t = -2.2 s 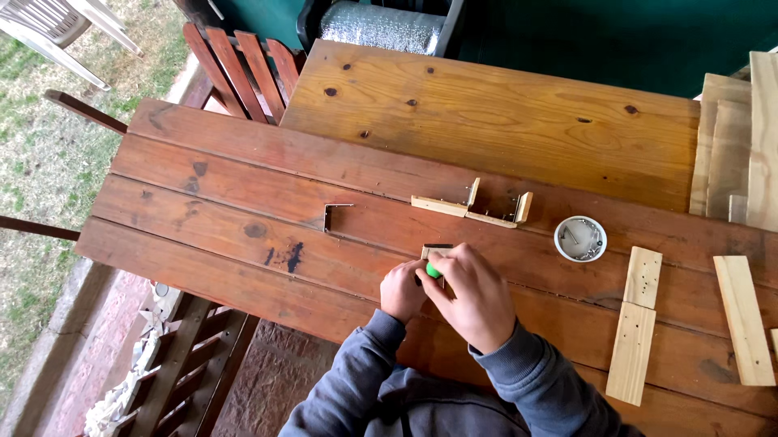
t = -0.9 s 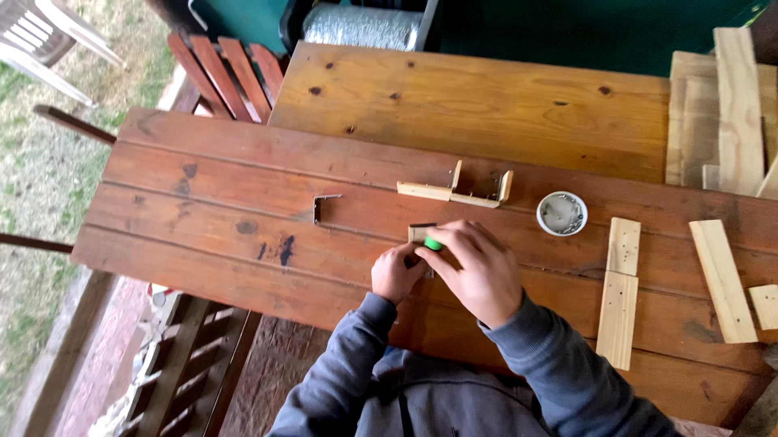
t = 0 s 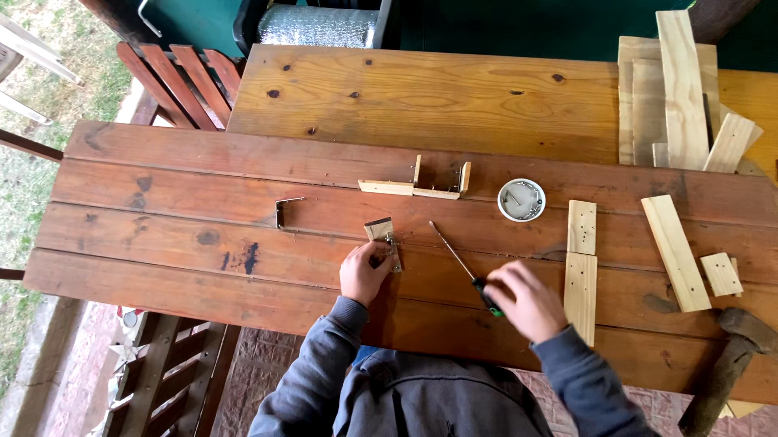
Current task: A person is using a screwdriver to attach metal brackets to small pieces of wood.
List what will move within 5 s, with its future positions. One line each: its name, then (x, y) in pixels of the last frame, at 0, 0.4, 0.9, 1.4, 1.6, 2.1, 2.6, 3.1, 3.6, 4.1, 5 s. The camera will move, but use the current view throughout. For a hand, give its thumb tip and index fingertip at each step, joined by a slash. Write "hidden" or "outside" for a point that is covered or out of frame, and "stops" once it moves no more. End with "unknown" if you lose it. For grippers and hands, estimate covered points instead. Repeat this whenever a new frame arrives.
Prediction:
green and black screwdriver: (469, 272) (468, 265) (468, 265) (468, 265) (468, 265) (468, 265) (468, 265) (468, 265) (468, 265) (468, 265) (423, 256)
left hand: (395, 259)/(389, 249) (395, 261)/(389, 251) (394, 260)/(389, 250) (390, 264)/(389, 249) (389, 263)/(390, 250) (390, 264)/(389, 251) (390, 264)/(389, 250) (390, 265)/(386, 258) (395, 274)/(390, 265) stops
right hand: (490, 289)/(491, 280) (538, 192)/(541, 190) (534, 202)/(535, 198) (538, 201)/(540, 197) (533, 195)/(537, 195) (403, 270)/(402, 267) (404, 266)/(406, 271) (402, 268)/(404, 273) (403, 270)/(401, 274) (444, 260)/(443, 248) (439, 265)/(445, 226)

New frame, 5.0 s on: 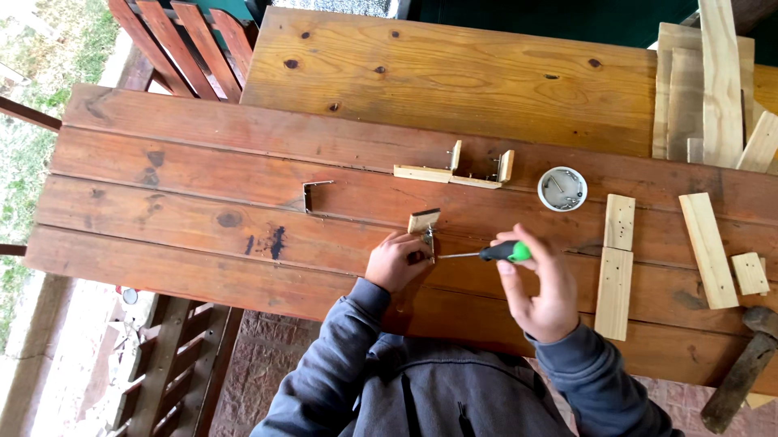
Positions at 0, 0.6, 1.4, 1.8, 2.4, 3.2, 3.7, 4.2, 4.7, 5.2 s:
green and black screwdriver: (489, 254) (450, 249) (430, 246) (430, 244) (439, 258) (443, 251) (429, 254) (437, 256) (435, 247) (436, 256)
right hand: (506, 263)/(518, 224) (459, 258)/(466, 227) (434, 251)/(422, 235) (431, 253)/(423, 239) (430, 260)/(447, 256) (440, 256)/(457, 249) (430, 272)/(424, 260) (431, 263)/(443, 253) (435, 259)/(436, 248) (428, 265)/(440, 257)

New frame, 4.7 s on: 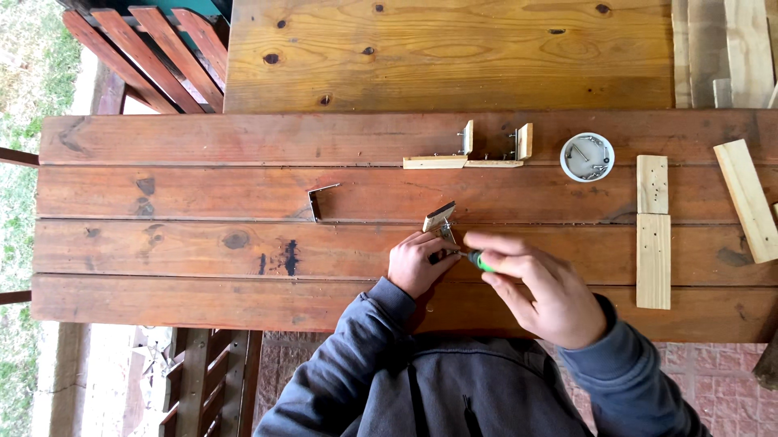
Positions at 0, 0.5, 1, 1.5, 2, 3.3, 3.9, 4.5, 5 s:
green and black screwdriver: hidden (448, 231) hidden (383, 270) hidden hidden hidden hidden hidden
right hand: (479, 272)/(479, 260) (467, 274)/(481, 265) (475, 272)/(460, 254) (455, 278)/(469, 267) (478, 267)/(479, 248) (466, 264)/(475, 254) (486, 257)/(477, 238) (476, 262)/(474, 244) (467, 262)/(473, 245)

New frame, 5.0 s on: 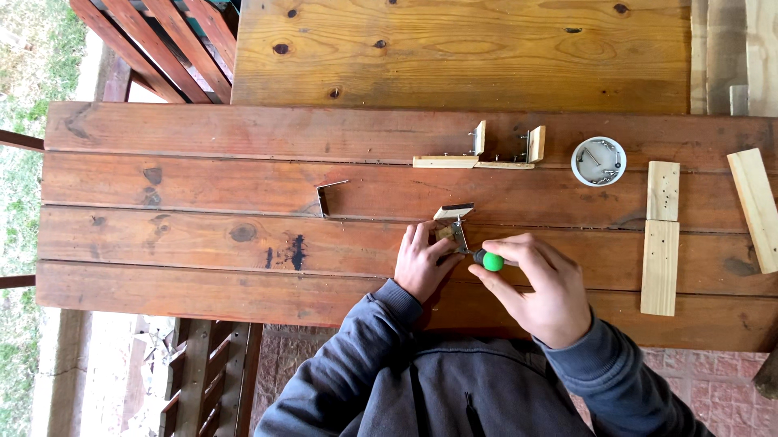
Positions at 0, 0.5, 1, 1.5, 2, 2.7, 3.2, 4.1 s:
green and black screwdriver: hidden (558, 413) (566, 271) (598, 311) stops
L-shaped wood piece with metal bracket: (452, 227) (452, 224) (456, 233) (476, 257) (486, 251) (475, 268) (422, 212) (403, 150)
left hand: (463, 255)/(453, 246) (463, 255)/(455, 242) (463, 268)/(452, 246) (484, 309)/(476, 270) (491, 323)/(483, 286) (468, 292)/(459, 290) (419, 228)/(413, 233) (394, 175)/(396, 152)
right hand: (477, 264)/(485, 247) (532, 245)/(545, 226) (567, 285)/(575, 262) (494, 263)/(490, 248) (497, 251)/(496, 240) (482, 273)/(468, 261) (481, 272)/(470, 260) (511, 277)/(497, 267)

